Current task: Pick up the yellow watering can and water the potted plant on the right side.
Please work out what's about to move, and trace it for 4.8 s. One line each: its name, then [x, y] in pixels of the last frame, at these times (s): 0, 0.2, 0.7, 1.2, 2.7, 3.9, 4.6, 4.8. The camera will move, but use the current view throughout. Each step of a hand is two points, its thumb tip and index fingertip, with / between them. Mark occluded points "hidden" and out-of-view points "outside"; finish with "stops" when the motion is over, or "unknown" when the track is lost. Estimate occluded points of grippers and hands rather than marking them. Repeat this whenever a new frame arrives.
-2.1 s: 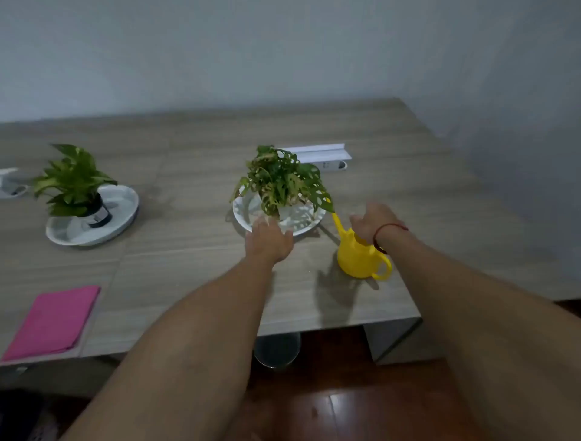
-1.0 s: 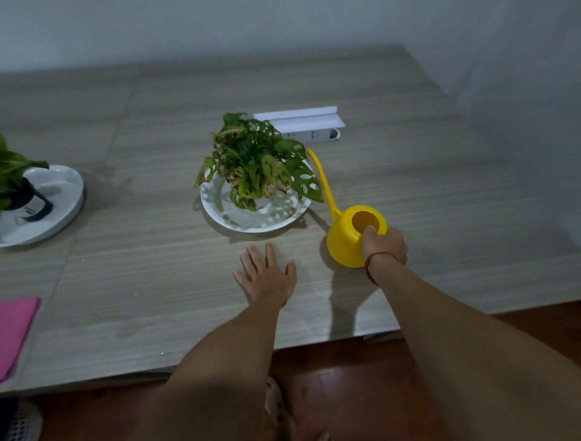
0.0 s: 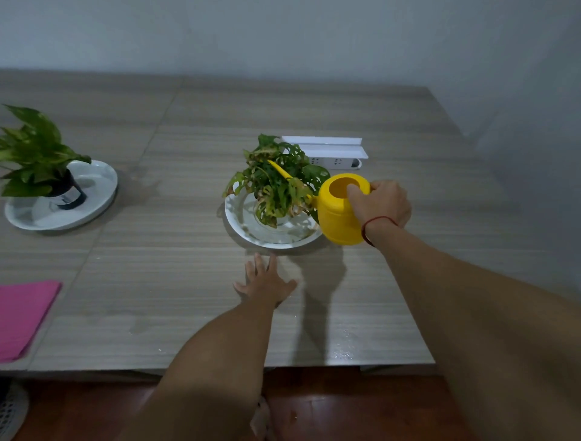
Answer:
yellow watering can: [340, 210] [341, 210] [350, 198] [363, 185] [373, 181] [386, 185] stops
left hand: [299, 278]/[272, 252] [298, 282]/[271, 255] [293, 288]/[270, 264] stops
right hand: [350, 185]/[359, 200] [349, 185]/[359, 202] [358, 168]/[371, 185] [370, 154]/[389, 162] [381, 148]/[400, 160] [398, 151]/[414, 164] [396, 158]/[416, 164] [393, 155]/[414, 161]

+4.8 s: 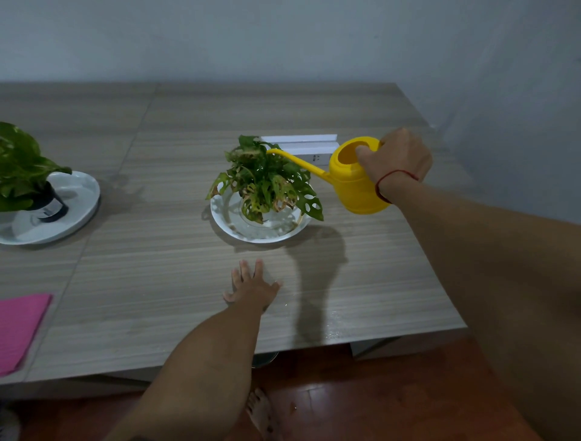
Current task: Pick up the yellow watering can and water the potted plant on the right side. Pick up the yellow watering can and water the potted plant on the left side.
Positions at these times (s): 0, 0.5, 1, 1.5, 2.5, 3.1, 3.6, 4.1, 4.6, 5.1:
yellow watering can: [356, 177] [358, 179] [358, 185] [358, 189] [229, 217] [85, 185] [84, 177] [76, 152] [75, 143] [76, 139]
left hand: [281, 282]/[258, 260] [282, 282]/[258, 260] [282, 283]/[258, 260] [282, 282]/[257, 260] [170, 263]/[147, 254] [96, 259]/[76, 256] [94, 254]/[73, 253] stops
right hand: [363, 147]/[381, 151] [365, 149]/[382, 154] [366, 155]/[382, 159] [363, 158]/[380, 164] [238, 182]/[249, 195] [79, 154]/[97, 156] [77, 149]/[97, 147] [59, 123]/[82, 123] [52, 115]/[77, 110] [51, 107]/[75, 99]

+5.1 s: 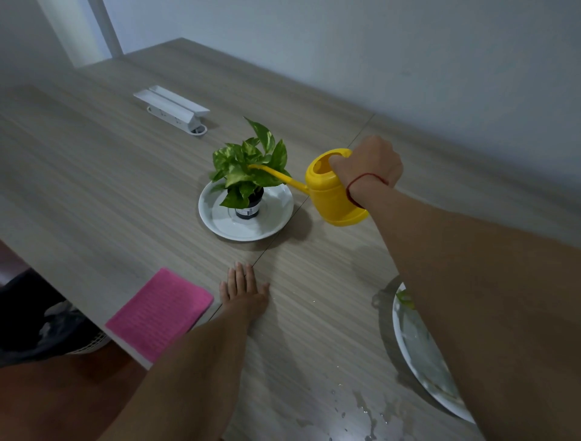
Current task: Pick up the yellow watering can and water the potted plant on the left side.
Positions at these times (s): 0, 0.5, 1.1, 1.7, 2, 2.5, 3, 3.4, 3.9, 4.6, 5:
yellow watering can: [332, 189] [338, 193] [341, 193] [340, 183] [335, 184] [340, 175] [338, 187] [335, 185] [337, 181] [338, 184] [342, 179]
right hand: [336, 154]/[357, 151] [342, 158]/[363, 156] [346, 160]/[366, 156] [345, 149]/[365, 147] [336, 151]/[354, 145] [346, 138]/[362, 132] [341, 150]/[361, 142] [344, 145]/[366, 135] [344, 144]/[365, 135] [343, 147]/[365, 137] [348, 141]/[368, 135]

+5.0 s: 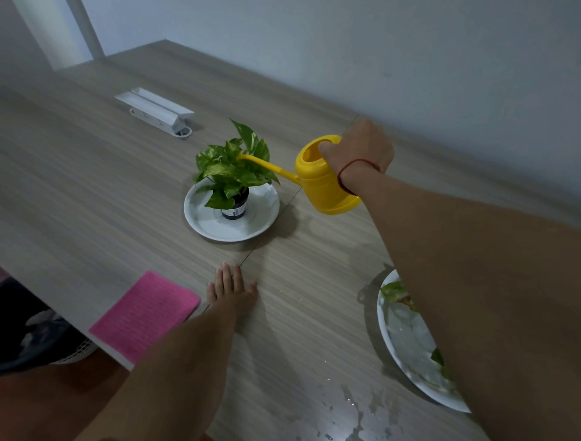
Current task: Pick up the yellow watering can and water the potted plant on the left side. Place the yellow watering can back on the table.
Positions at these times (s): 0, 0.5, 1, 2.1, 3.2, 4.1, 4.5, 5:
yellow watering can: [323, 177] [327, 178] [313, 178] [303, 222] outside outside outside outside
left hand: [252, 279]/[234, 266] [252, 279]/[235, 266] [252, 279]/[234, 266] [253, 279]/[234, 265] [396, 436]/[378, 395] outside outside [281, 391]/[259, 350]
right hand: [327, 140]/[346, 134] [329, 142]/[344, 135] [313, 144]/[330, 139] [321, 198]/[327, 204] outside outside outside [361, 415]/[389, 381]

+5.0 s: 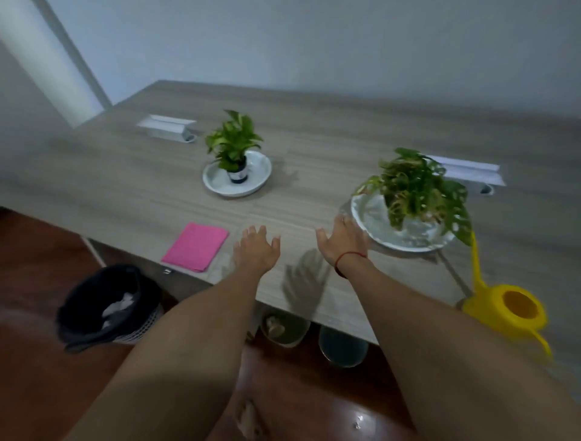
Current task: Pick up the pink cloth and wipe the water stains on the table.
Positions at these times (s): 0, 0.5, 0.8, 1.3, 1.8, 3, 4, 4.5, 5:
pink cloth: [195, 246] [195, 246] [195, 249] [204, 246] [232, 251] [251, 237] [269, 252] [289, 279] [274, 290]
left hand: [276, 237]/[261, 225] [172, 234]/[169, 230] [180, 237]/[176, 237] [188, 232]/[186, 235] [199, 226]/[197, 220] [203, 227]/[203, 216] [221, 240]/[221, 227] [227, 244]/[220, 231] [239, 251]/[240, 242]
right hand: [320, 227]/[339, 216] [206, 237]/[221, 234] [196, 245]/[209, 244] [209, 244]/[213, 247] [234, 236]/[247, 227] [235, 225]/[246, 213] [253, 243]/[263, 229] [266, 268]/[281, 253] [255, 281]/[262, 263]

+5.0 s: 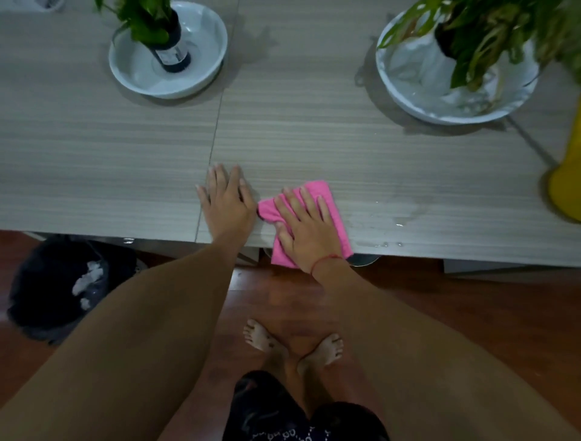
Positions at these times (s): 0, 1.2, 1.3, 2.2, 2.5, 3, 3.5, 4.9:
pink cloth: [305, 224] [398, 204] [376, 199] [329, 159] [332, 170] [278, 125] [299, 127] [261, 139]
left hand: [238, 183]/[232, 167] [297, 179]/[282, 156] [296, 179]/[282, 157] [245, 152]/[235, 133] [211, 134]/[203, 117] [207, 134]/[200, 117] [207, 134]/[198, 115] [172, 138]/[160, 122]
right hand: [280, 222]/[280, 192] [375, 184]/[391, 161] [354, 181]/[368, 157] [307, 142]/[320, 121] [312, 155]/[320, 134] [255, 114]/[260, 95] [278, 112]/[288, 92] [235, 126]/[245, 105]

